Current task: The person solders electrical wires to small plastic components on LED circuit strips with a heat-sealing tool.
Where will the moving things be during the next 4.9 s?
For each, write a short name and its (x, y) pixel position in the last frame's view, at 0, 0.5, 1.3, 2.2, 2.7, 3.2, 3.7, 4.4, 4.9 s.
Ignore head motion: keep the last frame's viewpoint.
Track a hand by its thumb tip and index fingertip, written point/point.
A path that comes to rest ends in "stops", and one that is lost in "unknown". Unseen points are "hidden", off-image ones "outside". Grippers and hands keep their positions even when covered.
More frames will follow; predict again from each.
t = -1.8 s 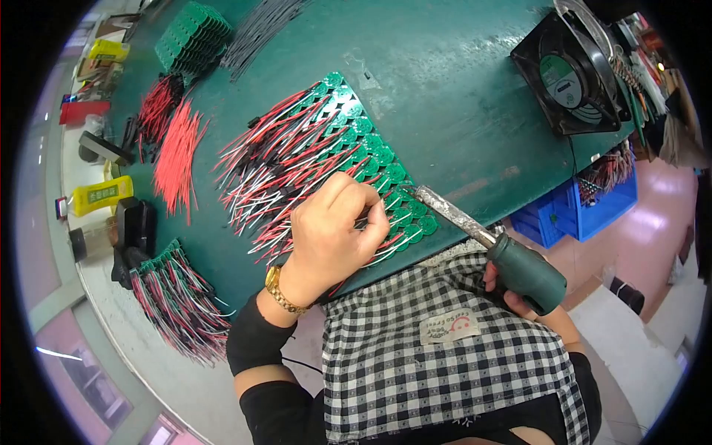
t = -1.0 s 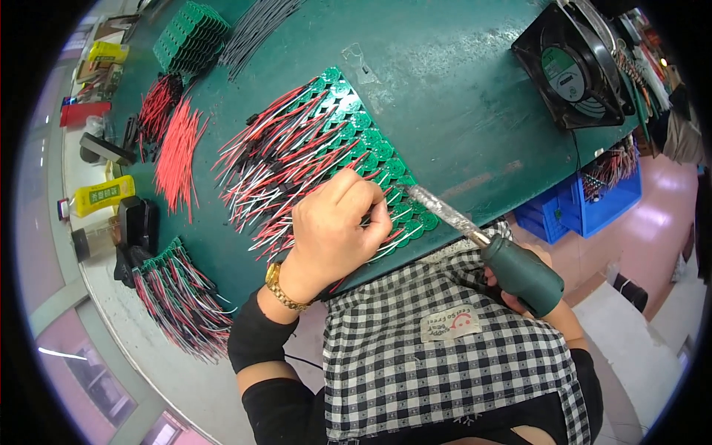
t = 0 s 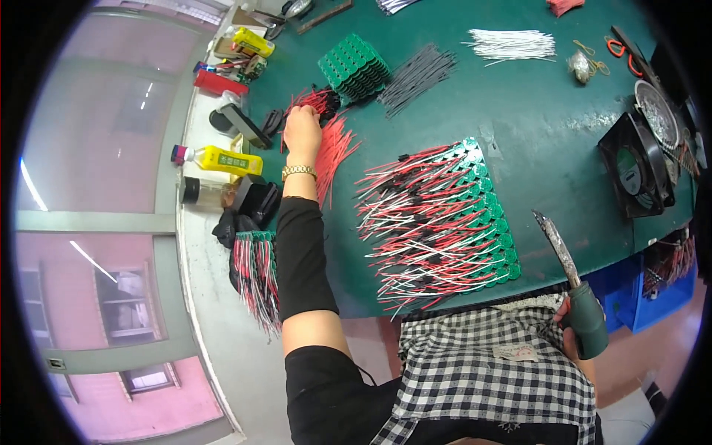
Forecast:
green soldering gun: (581, 296) (574, 296) (578, 291) (569, 330) (564, 331) (580, 333) (571, 327) (562, 331) (562, 329)
red wire with black connector: hidden (303, 105) (383, 114) (490, 264) (492, 262) (493, 261) (489, 268) (495, 260) (495, 260)
left hand: (317, 116)/(312, 114) (309, 112)/(306, 110) (383, 114)/(384, 114) (479, 264)/(482, 264) (479, 263)/(480, 263) (478, 262)/(481, 262) (486, 272)/(489, 269) (485, 261)/(486, 259) (487, 260)/(488, 257)
right hand: (568, 305)/(565, 303) (564, 300)/(561, 308) (562, 323)/(559, 301) (555, 357)/(559, 336) (552, 357)/(554, 330) (552, 355)/(559, 333) (545, 359)/(556, 328) (548, 356)/(553, 335) (544, 365)/(551, 335)

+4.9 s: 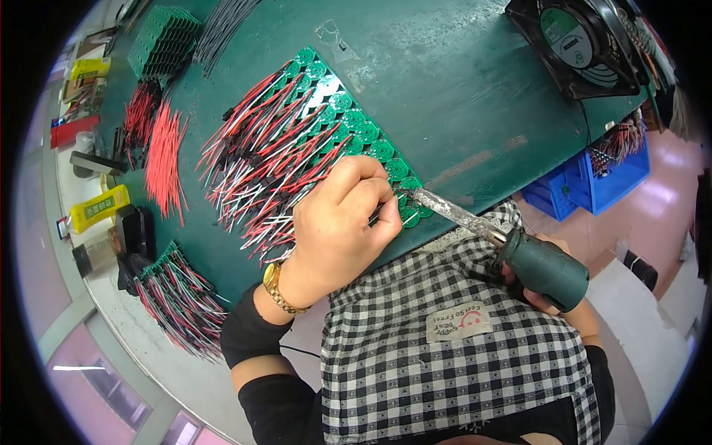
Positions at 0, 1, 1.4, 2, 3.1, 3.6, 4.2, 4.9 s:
green soldering gun: (521, 249) (559, 202) (540, 199) (531, 194) (545, 211) (539, 253) (525, 255) (550, 253)
red wire with black connector: hidden hidden hidden (144, 119) (382, 240) (389, 224) (395, 218) (394, 217)
left hand: (386, 198)/(383, 196) (201, 115)/(199, 118) (154, 129)/(154, 131) (149, 122)/(148, 122) (372, 248)/(368, 256) (377, 227)/(376, 233) (381, 224)/(381, 227) (379, 222)/(380, 226)
right hand: (512, 298)/(509, 261) (541, 255)/(537, 208) (526, 252)/(521, 209) (521, 246)/(512, 200) (530, 259)/(512, 226) (532, 290)/(519, 266) (514, 293)/(512, 262) (519, 267)/(526, 263)

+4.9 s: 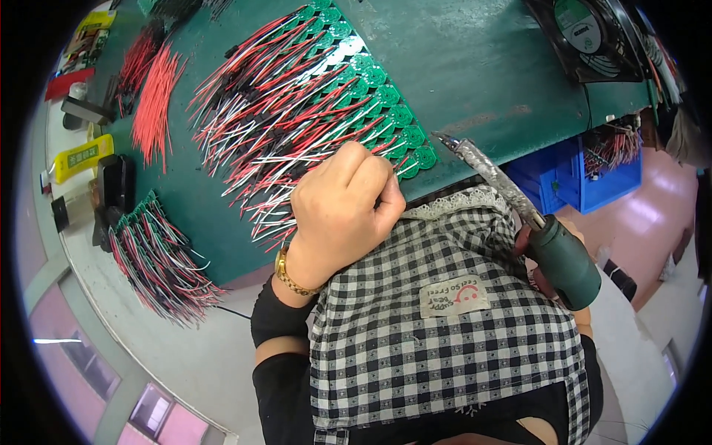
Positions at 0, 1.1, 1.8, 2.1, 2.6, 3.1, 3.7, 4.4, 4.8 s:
green soldering gun: (550, 239) (547, 236) (537, 242) (530, 240) (559, 234) (571, 191) (543, 9) (612, 87) (603, 96)
left hand: (379, 174)/(382, 176) (386, 176)/(385, 176) (391, 180)/(388, 184) (389, 179)/(386, 182) (391, 178)/(387, 182) (388, 196)/(386, 169) (355, 100)/(309, 9) (164, 65)/(156, 51) (172, 92)/(169, 93)
right hand: (518, 248)/(523, 246) (521, 276)/(518, 241) (518, 278)/(516, 245) (513, 280)/(518, 239) (537, 271)/(524, 236) (557, 242)/(533, 194) (559, 50)/(508, 27) (614, 152)/(574, 105) (604, 168)/(565, 119)

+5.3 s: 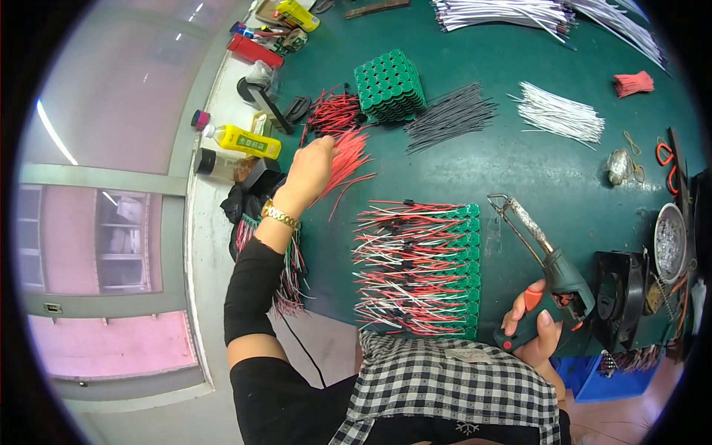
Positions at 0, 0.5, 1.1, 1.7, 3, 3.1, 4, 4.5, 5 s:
green soldering gun: (558, 271) (564, 264) (565, 258) (560, 258) (529, 283) (529, 284) (536, 281) (544, 271) (553, 282)
small bunch of red wires: (332, 145) (418, 171) (425, 161) (452, 183) (453, 196) (452, 196) (454, 198) (452, 196) (450, 190)
left hand: (336, 150)/(329, 151) (410, 173)/(406, 173) (421, 170)/(422, 165) (450, 187)/(452, 180) (458, 201)/(458, 196) (458, 203)/(457, 198) (459, 204)/(459, 200) (458, 204)/(457, 198) (446, 194)/(452, 187)
right hand: (545, 311)/(535, 282) (550, 303)/(540, 275) (549, 295)/(542, 269) (543, 294)/(535, 270) (505, 315)/(506, 289) (503, 316)/(504, 292) (508, 309)/(509, 293) (522, 301)/(521, 281) (529, 315)/(531, 292)

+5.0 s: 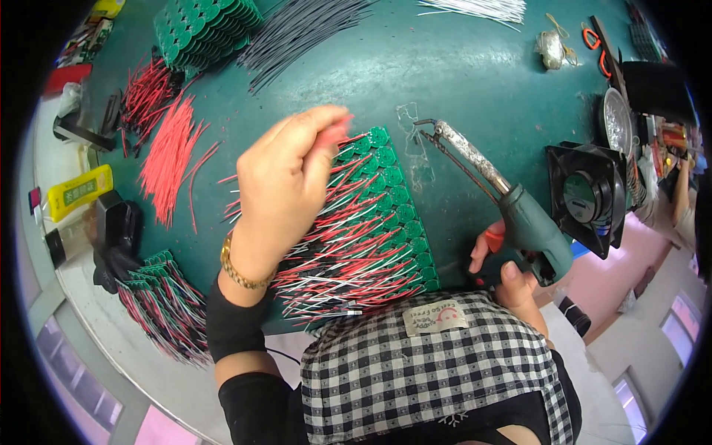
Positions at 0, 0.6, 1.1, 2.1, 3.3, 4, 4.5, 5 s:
green soldering gun: (520, 211) (487, 227) (485, 230) (494, 246) (506, 242) (492, 262) (484, 264) (486, 265)
small bunch of red wires: (336, 130) (352, 161) (355, 160) (362, 173) (363, 168) (361, 202) (357, 206) (358, 207)
left hand: (332, 138)/(337, 124) (354, 163)/(353, 158) (355, 160)/(353, 159) (361, 179)/(359, 173) (361, 177)/(356, 173) (363, 199)/(360, 201) (357, 201)/(353, 203) (355, 199)/(351, 204)
right hand: (506, 269)/(489, 222) (472, 277)/(461, 257) (468, 278)/(461, 266) (478, 289)/(467, 262) (492, 294)/(473, 256) (478, 303)/(469, 295) (473, 308)/(465, 290) (469, 311)/(463, 291)

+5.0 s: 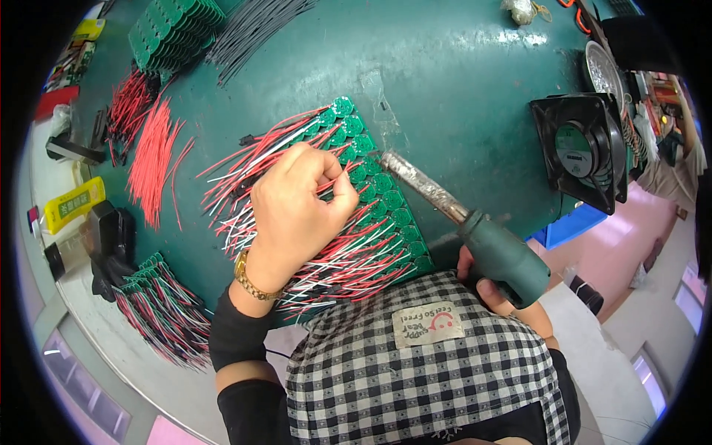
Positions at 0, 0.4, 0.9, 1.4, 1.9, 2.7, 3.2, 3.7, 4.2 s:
green soldering gun: (484, 234) (483, 235) (489, 231) (509, 234) (479, 219) (458, 217) (488, 226) (494, 233) (472, 233)
small bunch of red wires: (336, 180) (334, 179) (334, 178) (329, 166) (320, 144) (331, 157) (330, 153) (332, 156) (337, 176)
left hand: (334, 173)/(328, 177) (332, 172)/(327, 176) (335, 173)/(330, 175) (332, 160)/(327, 164) (325, 141)/(318, 145) (341, 149)/(333, 154) (339, 147)/(331, 151) (340, 150)/(332, 152) (342, 171)/(336, 169)
right hand: (470, 286)/(461, 265) (470, 287)/(463, 267) (468, 287)/(460, 263) (489, 288)/(474, 242) (456, 265)/(448, 233) (440, 260)/(436, 245) (451, 272)/(453, 232) (466, 280)/(460, 223) (455, 269)/(449, 248)

